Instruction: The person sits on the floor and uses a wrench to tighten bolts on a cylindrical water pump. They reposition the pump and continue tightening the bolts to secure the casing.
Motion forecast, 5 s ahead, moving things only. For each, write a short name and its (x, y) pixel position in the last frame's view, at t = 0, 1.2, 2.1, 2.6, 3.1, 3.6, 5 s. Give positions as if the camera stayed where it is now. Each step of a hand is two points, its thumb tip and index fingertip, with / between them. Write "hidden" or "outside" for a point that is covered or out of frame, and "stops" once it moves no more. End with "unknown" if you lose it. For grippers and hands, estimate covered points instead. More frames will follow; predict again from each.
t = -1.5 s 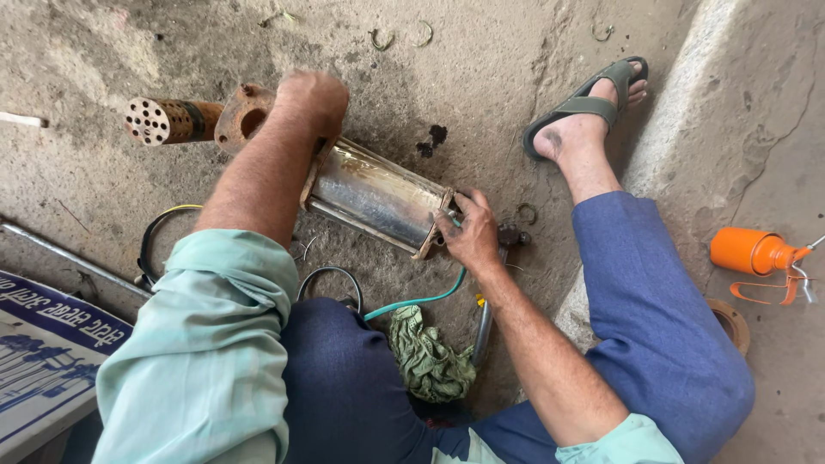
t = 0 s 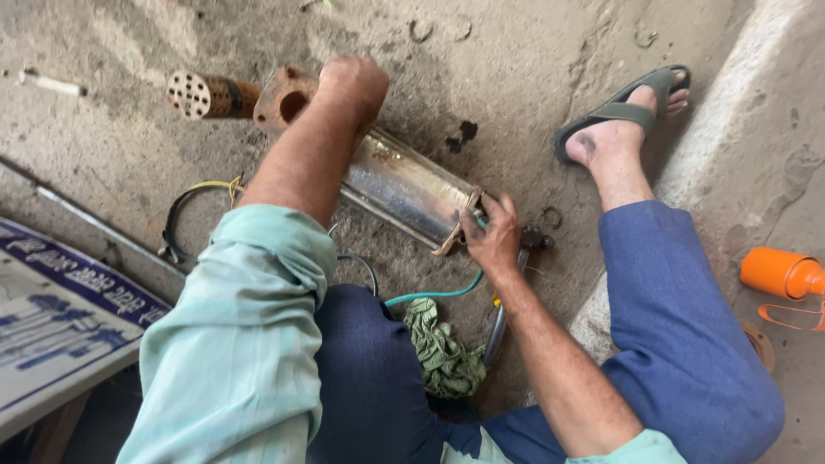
cylindrical steel water pump with rusty head: (366, 165) (366, 165) (405, 215) (379, 221) (374, 232) (376, 235) (393, 230)
left hand: (357, 105)/(358, 90) (385, 128)/(381, 133) (367, 241)/(385, 227) (342, 247)/(350, 239) (335, 257)/(349, 246) (341, 258)/(354, 245) (366, 244)/(361, 246)
right hand: (460, 207)/(481, 196) (475, 233)/(498, 218) (484, 316)/(486, 267) (460, 318)/(470, 271) (455, 321)/(465, 284) (457, 324)/(470, 285) (477, 302)/(464, 315)

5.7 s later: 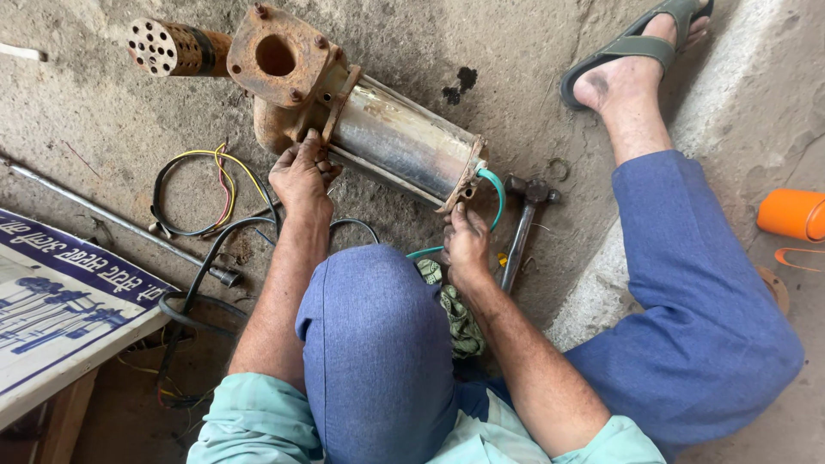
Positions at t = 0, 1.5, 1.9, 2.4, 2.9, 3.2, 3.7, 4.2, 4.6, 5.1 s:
left hand: (313, 132)/(316, 142) (335, 161)/(324, 140) (343, 184)/(337, 166) (347, 199)/(342, 185) (340, 207)/(338, 199) (334, 218)/(335, 213) (367, 221)/(380, 219) (314, 192)/(313, 179) (301, 153)/(302, 149) (291, 138)/(293, 133)
right hand: (460, 198)/(448, 216) (422, 220)/(422, 199) (576, 236)/(580, 215) (715, 333)/(719, 329) (698, 260)/(695, 244) (670, 256)/(672, 249) (505, 254)/(517, 248) (464, 211)/(468, 204) (428, 202)/(432, 194) (390, 189)/(401, 181)

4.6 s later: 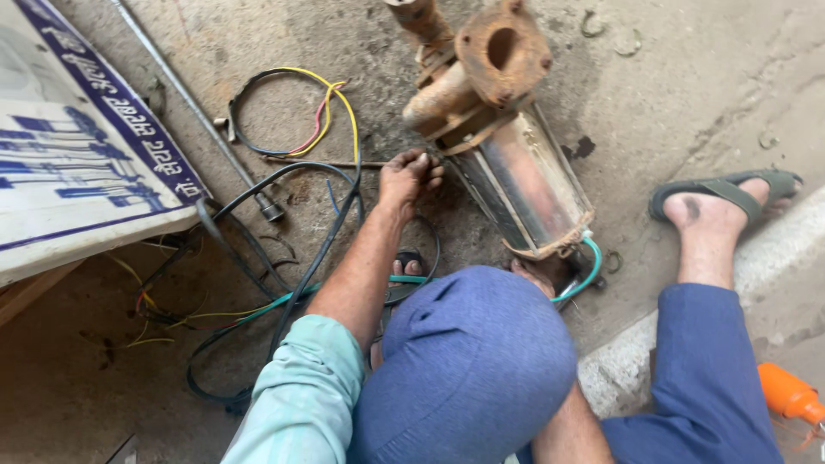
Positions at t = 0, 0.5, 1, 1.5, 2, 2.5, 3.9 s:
left hand: (426, 152)/(425, 148) (423, 133)/(427, 129) (427, 135)/(431, 129) (431, 135)/(435, 134) (433, 143)/(432, 147) (439, 149)/(438, 154) (452, 148)/(452, 149)
right hand: (518, 258)/(521, 252) (496, 231)/(503, 227) (493, 223)/(497, 217) (499, 230)/(499, 229) (506, 239)/(505, 236) (510, 244)/(509, 242) (524, 244)/(523, 243)

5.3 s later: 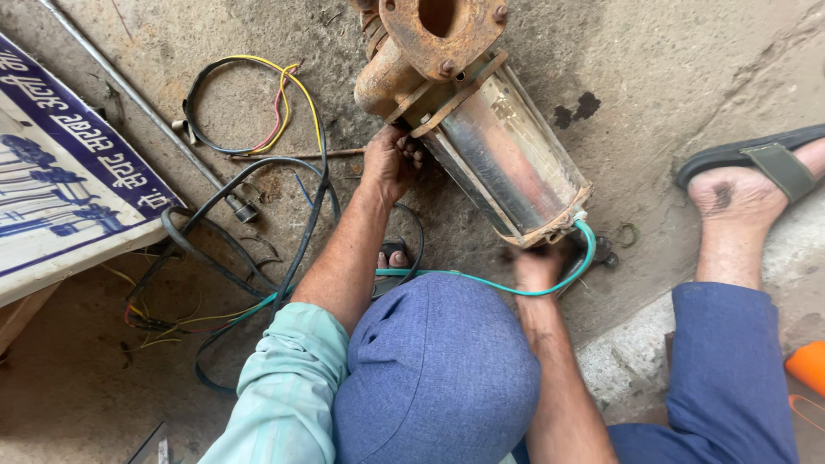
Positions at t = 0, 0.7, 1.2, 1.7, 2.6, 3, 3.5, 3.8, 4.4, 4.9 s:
left hand: (404, 126)/(404, 131) (402, 132)/(405, 138) (400, 142)/(397, 149) (405, 149)/(401, 154) (402, 145)/(399, 152) (404, 148)/(405, 155) (406, 146)/(402, 156) (404, 149)/(407, 159) (409, 151)/(407, 164) (240, 299)/(253, 297)
right hand: (510, 234)/(520, 224) (719, 158)/(736, 162) (691, 308)/(699, 326) (492, 277)/(487, 264) (480, 287)/(500, 245) (483, 285)/(500, 243) (478, 285)/(502, 244) (482, 286)/(502, 245) (499, 281)/(521, 235) (584, 289)/(589, 284)

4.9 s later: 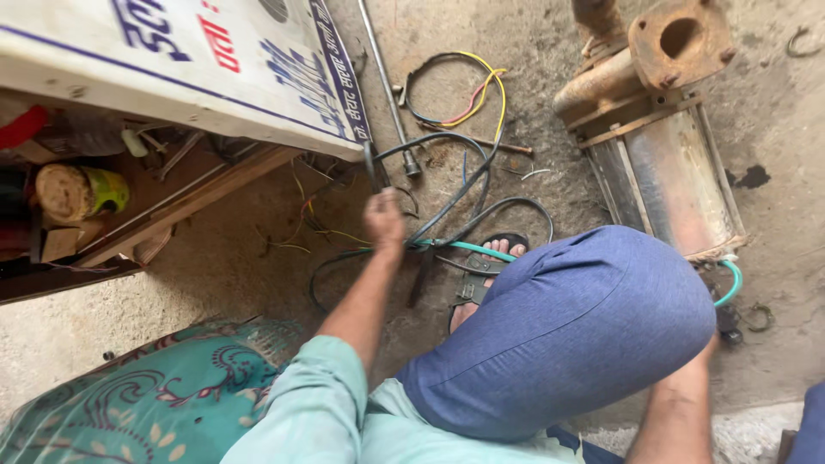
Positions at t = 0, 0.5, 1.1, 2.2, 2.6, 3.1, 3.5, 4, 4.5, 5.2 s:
left hand: (390, 185)/(393, 194) (285, 188)/(286, 198) (162, 152)/(143, 152) (158, 116)/(158, 115) (154, 114)/(143, 110) (240, 122)/(237, 105) (280, 166)/(280, 149) (296, 147)/(305, 134) (316, 157)/(316, 153) (316, 132)/(308, 134)
right hand: (688, 288)/(694, 288) (815, 299)/(814, 301) (778, 252)/(804, 259) (750, 209)/(820, 217) (744, 203)/outside (742, 194)/outside (740, 197)/outside (759, 195)/outside (778, 197)/outside (784, 212)/outside

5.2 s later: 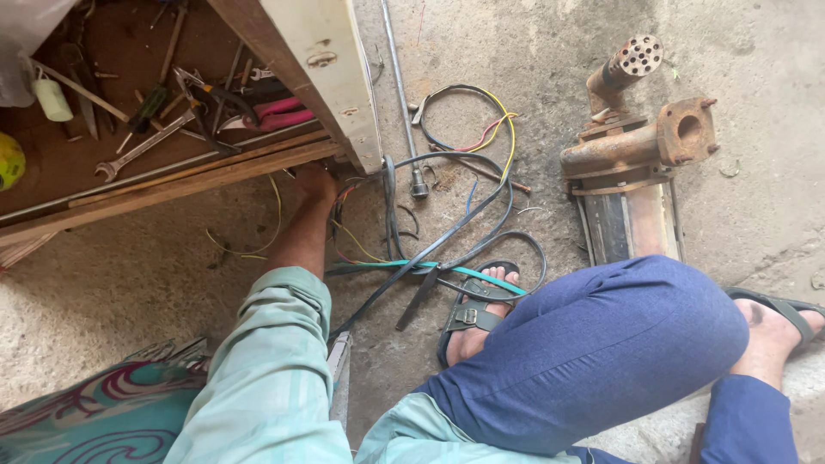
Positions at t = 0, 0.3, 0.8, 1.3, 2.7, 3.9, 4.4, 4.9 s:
small silver open-ended wrench: hidden hidden hidden (378, 238) (710, 314) (746, 308) (754, 294) (753, 294)
left hand: (338, 166)/(325, 165) (335, 167)/(329, 167) (348, 209)/(343, 184) (384, 245)/(378, 237) (762, 143)/(720, 134) (759, 119)/(767, 90) (731, 120)/(731, 112) (728, 123)/(750, 106)
right hand: (744, 297)/(787, 297) (744, 288)/(778, 289) (766, 303)/(788, 304) outside (713, 334)/(709, 323) (750, 315)/(743, 310) (765, 292)/(761, 292) (764, 291)/(763, 292)

